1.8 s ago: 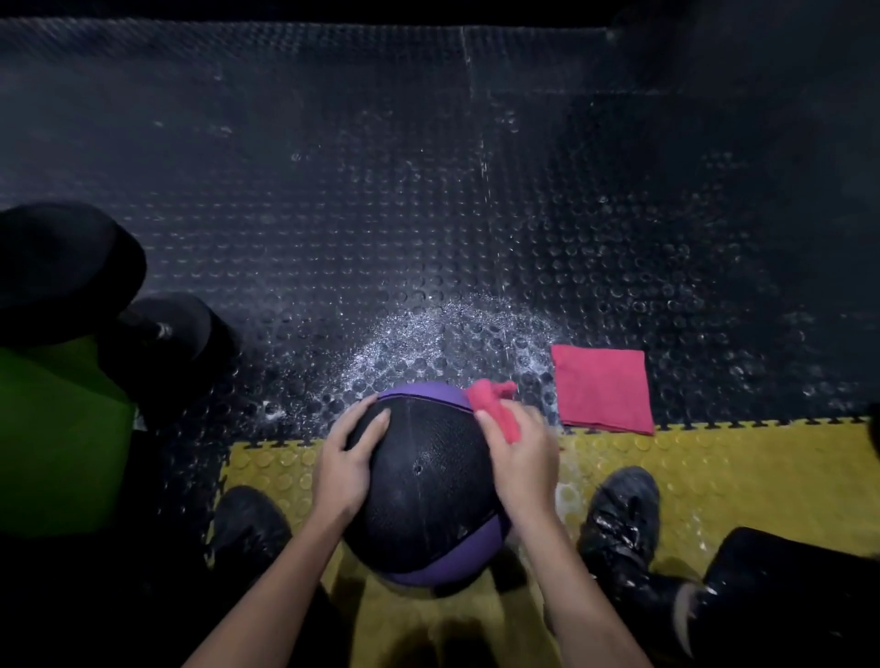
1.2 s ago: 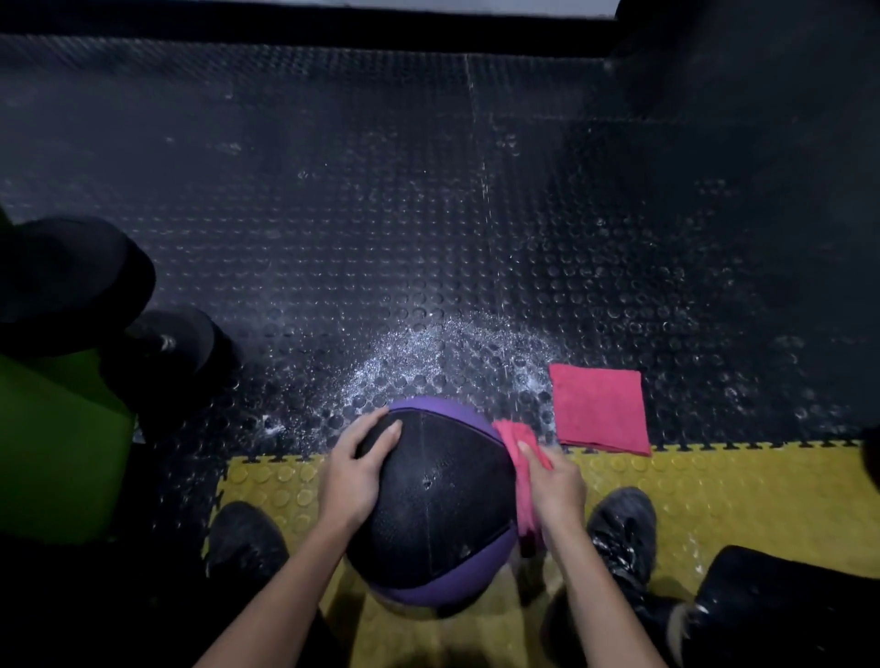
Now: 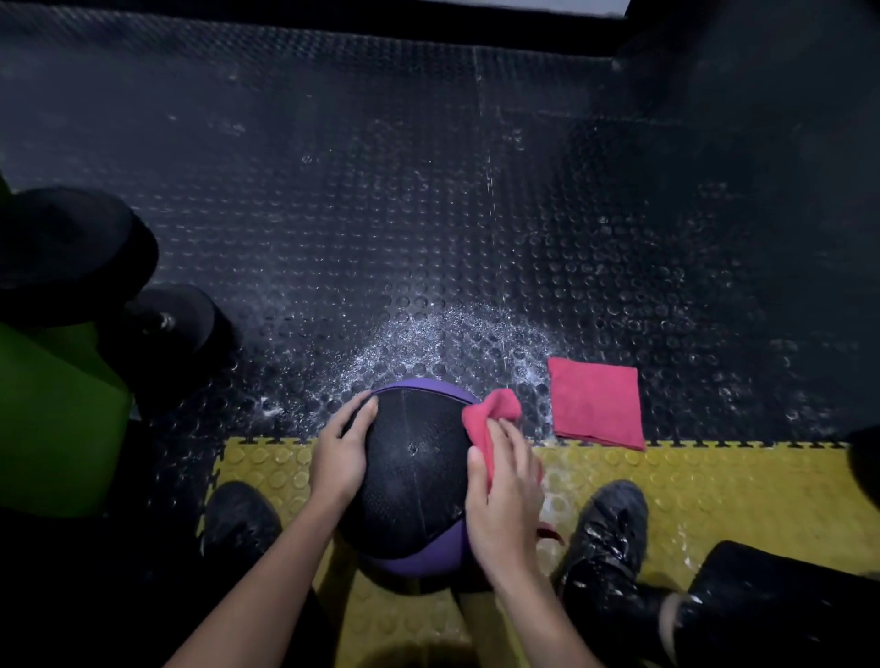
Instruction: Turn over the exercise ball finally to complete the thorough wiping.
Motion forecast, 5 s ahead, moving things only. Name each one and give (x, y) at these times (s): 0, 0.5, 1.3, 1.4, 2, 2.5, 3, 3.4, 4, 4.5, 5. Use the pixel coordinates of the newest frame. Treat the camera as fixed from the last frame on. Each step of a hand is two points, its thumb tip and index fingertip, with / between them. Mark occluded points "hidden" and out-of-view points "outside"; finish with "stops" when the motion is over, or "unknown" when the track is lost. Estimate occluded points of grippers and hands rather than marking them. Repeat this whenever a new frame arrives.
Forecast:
purple and black exercise ball: (417, 478) (471, 457) (474, 462) (471, 457) (481, 456) (485, 438) (443, 437) (402, 436) (405, 435) (398, 434) (407, 431)
crumpled pink cloth: (491, 428) (553, 433) (547, 384) (515, 390) (496, 396) (495, 383) (512, 372) (470, 372) (514, 417) (468, 375) (497, 406)
left hand: (379, 402)/(381, 391) (401, 387)/(397, 369) (488, 378)/(471, 359) (478, 375)/(465, 354) (460, 371)/(448, 355) (452, 351)/(441, 349) (359, 395)/(367, 399) (375, 349)/(377, 359) (371, 351)/(370, 338) (403, 357)/(374, 339) (410, 350)/(373, 337)
right hand: (477, 441)/(482, 420) (561, 392)/(571, 381) (529, 394)/(546, 372) (495, 412)/(506, 388) (479, 413)/(485, 387) (483, 415)/(488, 379) (488, 382)/(507, 363) (463, 373)/(472, 357) (517, 385)/(524, 380) (452, 379)/(460, 369) (492, 394)/(505, 388)

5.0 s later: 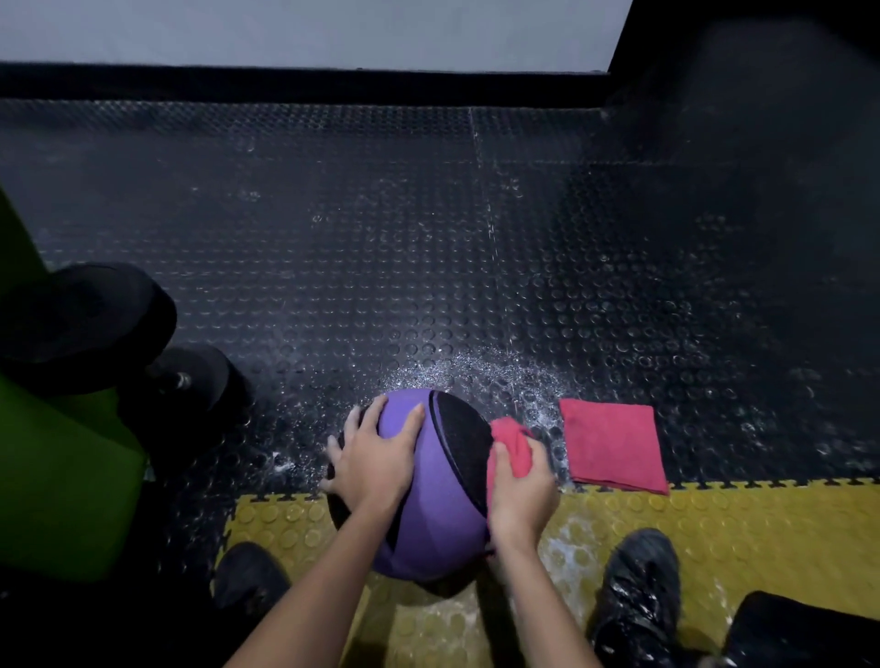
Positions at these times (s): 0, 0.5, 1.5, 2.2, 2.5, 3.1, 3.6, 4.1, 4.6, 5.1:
purple and black exercise ball: (417, 485) (404, 494) (383, 511) (380, 509) (383, 499) (394, 484) (410, 485) (437, 441) (418, 435) (421, 450)
crumpled pink cloth: (507, 455) (531, 486) (445, 447) (402, 426) (466, 470) (510, 478) (504, 448) (562, 453) (551, 461) (507, 407)
left hand: (416, 401)/(380, 388) (369, 422)/(353, 413) (353, 434)/(338, 418) (372, 426)/(357, 406) (363, 408)/(349, 397) (371, 392)/(348, 387) (374, 417)/(371, 390) (444, 356)/(423, 352) (348, 361)/(334, 346) (353, 407)/(343, 412)
right hand: (501, 442)/(514, 435) (532, 438)/(540, 442) (431, 407)/(427, 408) (381, 430)/(382, 410) (477, 445)/(473, 439) (526, 435)/(533, 425) (508, 403)/(509, 390) (580, 409)/(580, 393) (556, 416)/(560, 406) (500, 365)/(514, 346)

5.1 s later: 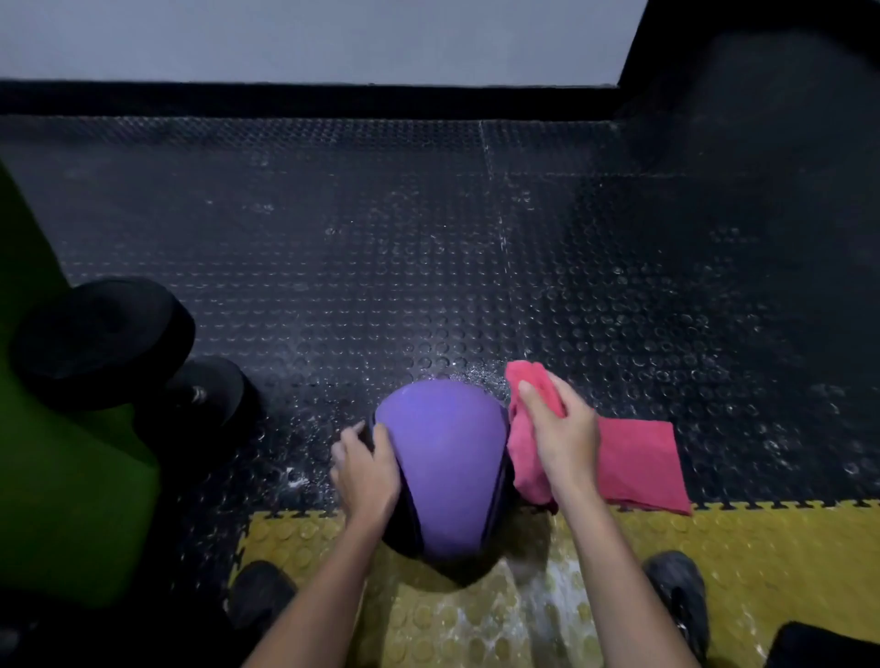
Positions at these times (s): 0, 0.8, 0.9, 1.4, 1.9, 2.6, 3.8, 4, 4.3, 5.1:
purple and black exercise ball: (440, 470) (478, 533) (476, 533) (488, 540) (508, 527) (498, 514) (470, 522) (462, 522) (474, 532) (471, 525)
crumpled pink cloth: (531, 427) (536, 452) (531, 450) (500, 453) (514, 447) (554, 457) (492, 432) (517, 467) (484, 474) (514, 446)
left hand: (372, 425)/(361, 429) (405, 467)/(397, 439) (394, 472)/(384, 451) (419, 461)/(426, 442) (452, 445)/(457, 424) (419, 444)/(429, 425) (429, 439)/(427, 420) (408, 446)/(409, 427) (420, 457)/(417, 431) (421, 448)/(415, 428)
right hand: (524, 384)/(537, 365) (518, 419)/(523, 409) (511, 431)/(516, 418) (485, 474)/(481, 454) (501, 489)/(495, 461) (543, 423)/(545, 406) (484, 461)/(482, 437) (521, 448)/(520, 428) (481, 511)/(478, 479) (446, 417)/(444, 409)

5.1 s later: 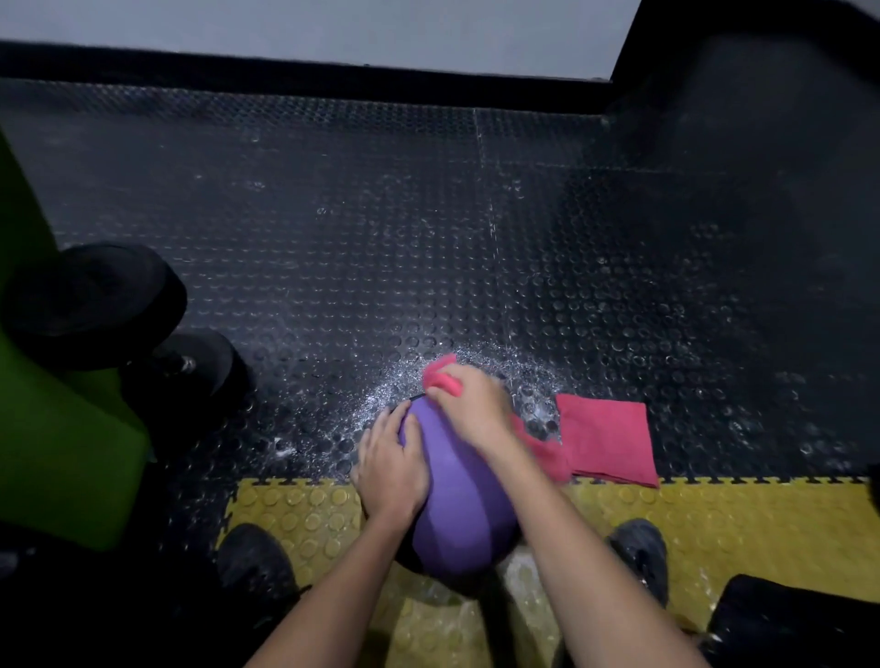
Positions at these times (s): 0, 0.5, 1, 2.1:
crumpled pink cloth: (495, 413) (474, 429) (552, 495) (555, 461)
left hand: (407, 414)/(401, 397) (402, 407)/(400, 395) (400, 410)/(395, 394) (467, 402)/(460, 376)
right hand: (432, 385)/(430, 378) (445, 448)/(448, 425) (556, 452)/(567, 439) (486, 415)/(481, 391)

